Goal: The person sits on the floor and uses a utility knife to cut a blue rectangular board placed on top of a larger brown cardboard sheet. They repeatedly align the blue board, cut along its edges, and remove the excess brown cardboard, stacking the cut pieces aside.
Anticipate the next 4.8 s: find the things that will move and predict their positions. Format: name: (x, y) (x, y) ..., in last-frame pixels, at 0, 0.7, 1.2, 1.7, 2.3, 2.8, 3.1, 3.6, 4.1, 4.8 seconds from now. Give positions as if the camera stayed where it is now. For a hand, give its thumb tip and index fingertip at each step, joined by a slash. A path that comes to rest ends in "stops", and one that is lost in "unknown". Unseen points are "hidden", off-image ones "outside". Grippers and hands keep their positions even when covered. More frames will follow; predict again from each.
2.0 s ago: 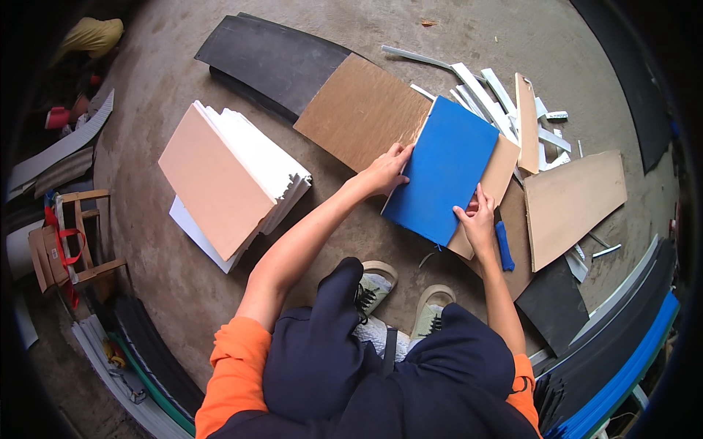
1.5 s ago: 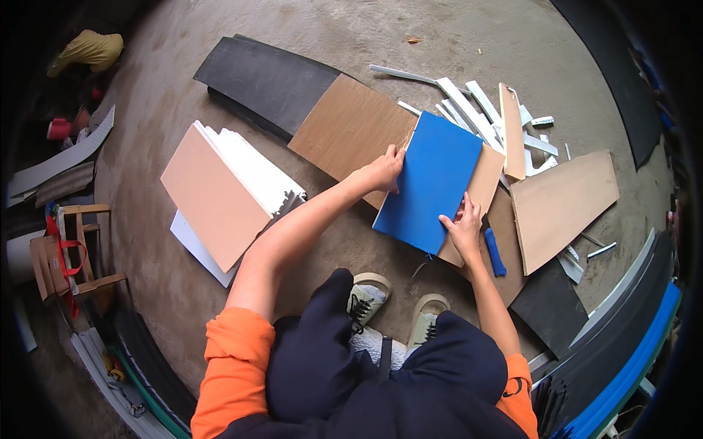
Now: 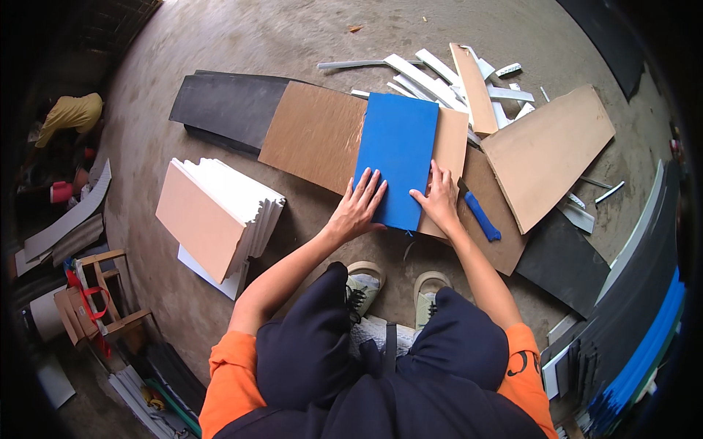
blue utility knife: (479, 214) (479, 214) (479, 214) (479, 214) (479, 214) (479, 214) (479, 214) (475, 206) (448, 141) (433, 202)
left hand: (382, 229)/(385, 181) (377, 190)/(360, 148) (379, 152)/(361, 124) (384, 134)/(374, 110) (381, 128)/(390, 92) (382, 215)/(394, 163) (377, 218)/(392, 176) (396, 194)/(418, 134) stops
right hand: (412, 193)/(436, 161) (418, 195)/(442, 162) (425, 198)/(447, 166) (417, 203)/(443, 168) (414, 201)/(439, 167) (414, 198)/(440, 165) (411, 195)/(437, 161) (475, 221)/(487, 205) (445, 140)/(452, 143) (433, 171)/(438, 175)

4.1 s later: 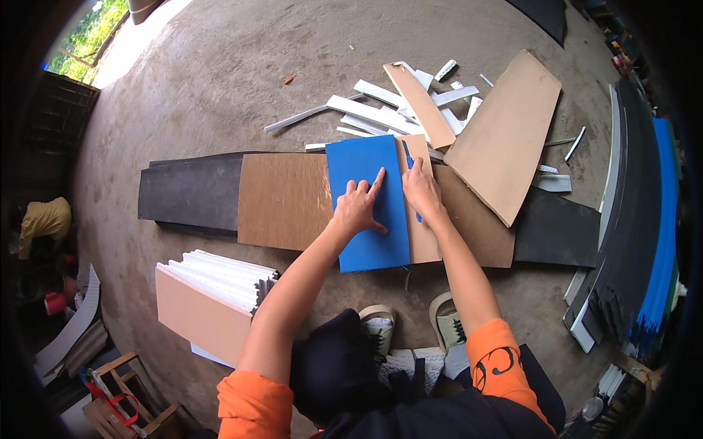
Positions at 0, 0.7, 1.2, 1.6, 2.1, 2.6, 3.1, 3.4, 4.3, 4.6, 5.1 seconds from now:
blue utility knife: (412, 168) (417, 230) (421, 257) (414, 192) (421, 285) (416, 208) (414, 188) (417, 285) (412, 191) (424, 220) (409, 298)
right hand: (409, 167)/(416, 166) (407, 200)/(412, 201) (419, 262)/(426, 259) (401, 154)/(409, 156) (410, 244)/(416, 242) (414, 216)/(421, 216) (402, 160)/(408, 161) (409, 244)/(415, 242) (401, 153)/(409, 154) (410, 188)/(413, 189) (411, 299)/(415, 296)

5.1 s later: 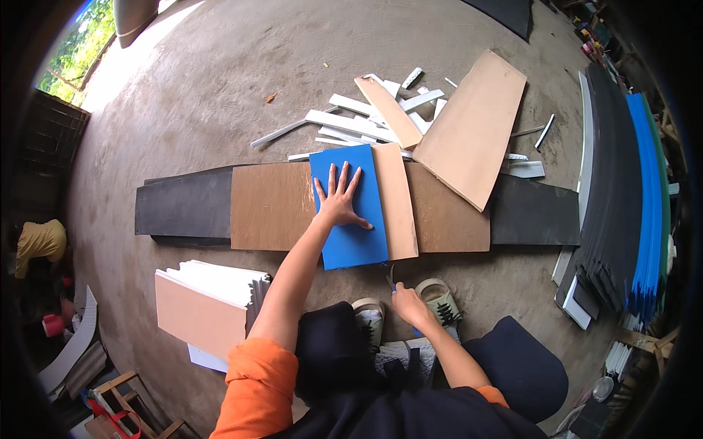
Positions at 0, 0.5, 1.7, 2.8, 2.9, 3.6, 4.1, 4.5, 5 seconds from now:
blue rectangular board: (348, 205) hidden (351, 208) (287, 227) stops
small tan rectangular board: (395, 200) (395, 200) (395, 200) (395, 165) (396, 166) (379, 225) (399, 215) stops
blue utility knife: (394, 289) (397, 172) (401, 295) (467, 172) (470, 174) (482, 206) (485, 205) (456, 191) (436, 177)
right hand: (397, 290)/(401, 288) (396, 172)/(402, 174) (400, 296)/(406, 297) (445, 164)/(458, 159) (450, 166)/(463, 161) (483, 197)/(475, 189) (484, 204)/(477, 195) (446, 203)/(454, 199) (435, 185)/(441, 192)

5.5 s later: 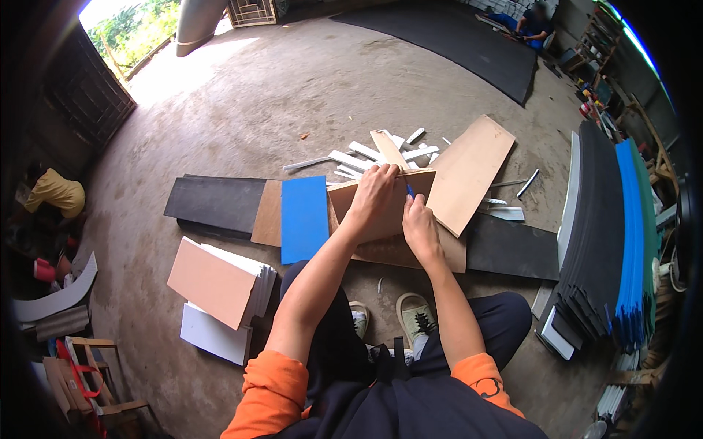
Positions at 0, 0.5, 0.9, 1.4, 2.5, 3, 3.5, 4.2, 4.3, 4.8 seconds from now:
small tan rectangular board: (384, 209) (382, 206) (388, 211) (386, 216) (380, 212) (386, 198) (378, 196) stops
blue utility knife: (411, 193) (407, 191) (411, 189) (410, 204) (412, 257) (410, 235) (407, 210) (391, 223) hidden hidden
right hand: (409, 197)/(415, 206) (406, 198)/(413, 207) (408, 196)/(415, 205) (409, 211)/(415, 219) (403, 220)/(405, 221) (406, 278)/(411, 280) (407, 217)/(413, 215) (390, 228)/(395, 224) (389, 232)/(393, 228) (386, 246)/(392, 244)

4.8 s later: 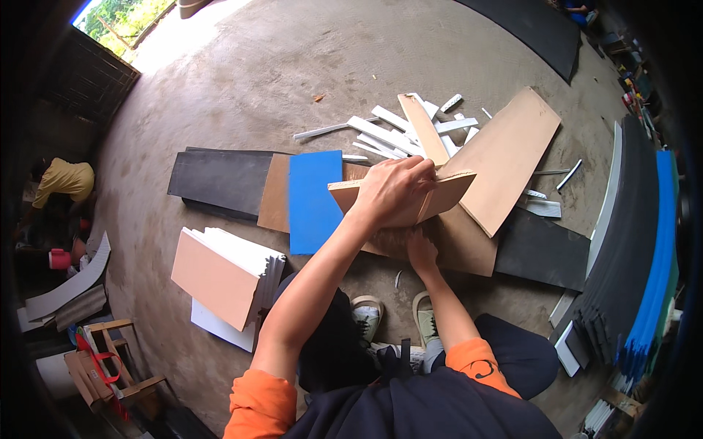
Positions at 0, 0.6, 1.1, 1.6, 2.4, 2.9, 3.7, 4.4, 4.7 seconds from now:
small tan rectangular board: (401, 200) (411, 227) (415, 212) (416, 218) (412, 197) (415, 200) (424, 214) (434, 222) (465, 237)
narrow tan board strip: hidden hidden hidden hidden hidden hidden hidden (591, 99) (607, 126)
blue utility knife: hidden hidden hidden hidden hidden hidden (537, 214) (566, 216) (565, 213)
left hand: (431, 185)/(426, 177) (442, 212)/(437, 196) (440, 203)/(435, 194) (438, 198)/(439, 189) (441, 178)/(436, 166) (443, 179)/(436, 169) (404, 154)/(393, 144) (353, 176)/(350, 156) (382, 196)/(382, 184)
right hand: (410, 233)/(417, 231) (419, 237)/(424, 238) (414, 247)/(421, 245) (416, 245)/(423, 245) (417, 228)/(422, 228) (413, 233)/(420, 232) (518, 210)/(525, 203) (560, 180)/(560, 174) (569, 178)/(567, 172)

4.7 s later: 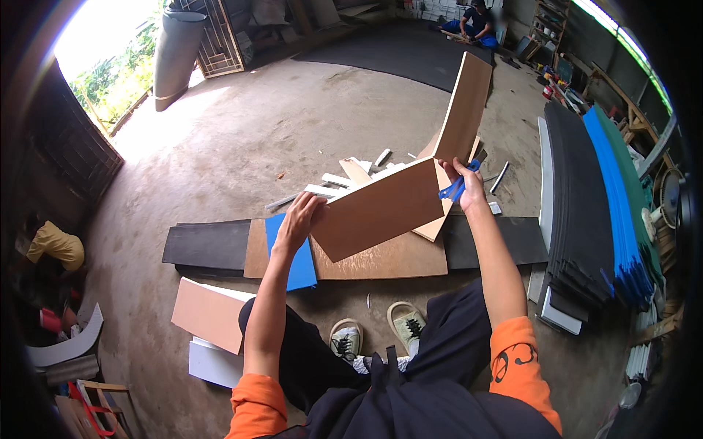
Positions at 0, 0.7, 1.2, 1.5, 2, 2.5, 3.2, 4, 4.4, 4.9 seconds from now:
small tan rectangular board: (377, 211) (284, 201) (284, 220) (291, 221) (218, 260) (202, 312) stops
narrow tan board strip: (464, 110) (412, 167) (348, 192) stops
blue utility knife: (460, 182) (444, 201) (364, 210) (373, 232) (372, 234) (370, 237) (366, 235) (458, 232) (478, 238) (506, 198)
large tan board: (437, 219) (437, 219) (437, 219) (437, 219) (437, 219) (437, 219) (437, 219) (437, 219) (410, 156) (401, 168)
left hand: (324, 211)/(322, 203) (268, 218)/(271, 225) (276, 249)/(271, 253) (285, 255)/(281, 256) (239, 298)/(218, 298) (231, 328)/(213, 338) (306, 278)/(294, 267) (402, 224)/(380, 224) (404, 212)/(401, 212) (350, 223)/(357, 221)
right hand: (453, 159)/(452, 157) (431, 193)/(437, 190) (369, 221)/(372, 212) (367, 241)/(360, 230) (272, 255)/(263, 242) (242, 290)/(237, 283) (379, 236)/(377, 226) (454, 227)/(452, 229) (480, 229)/(477, 231) (506, 185)/(501, 183)

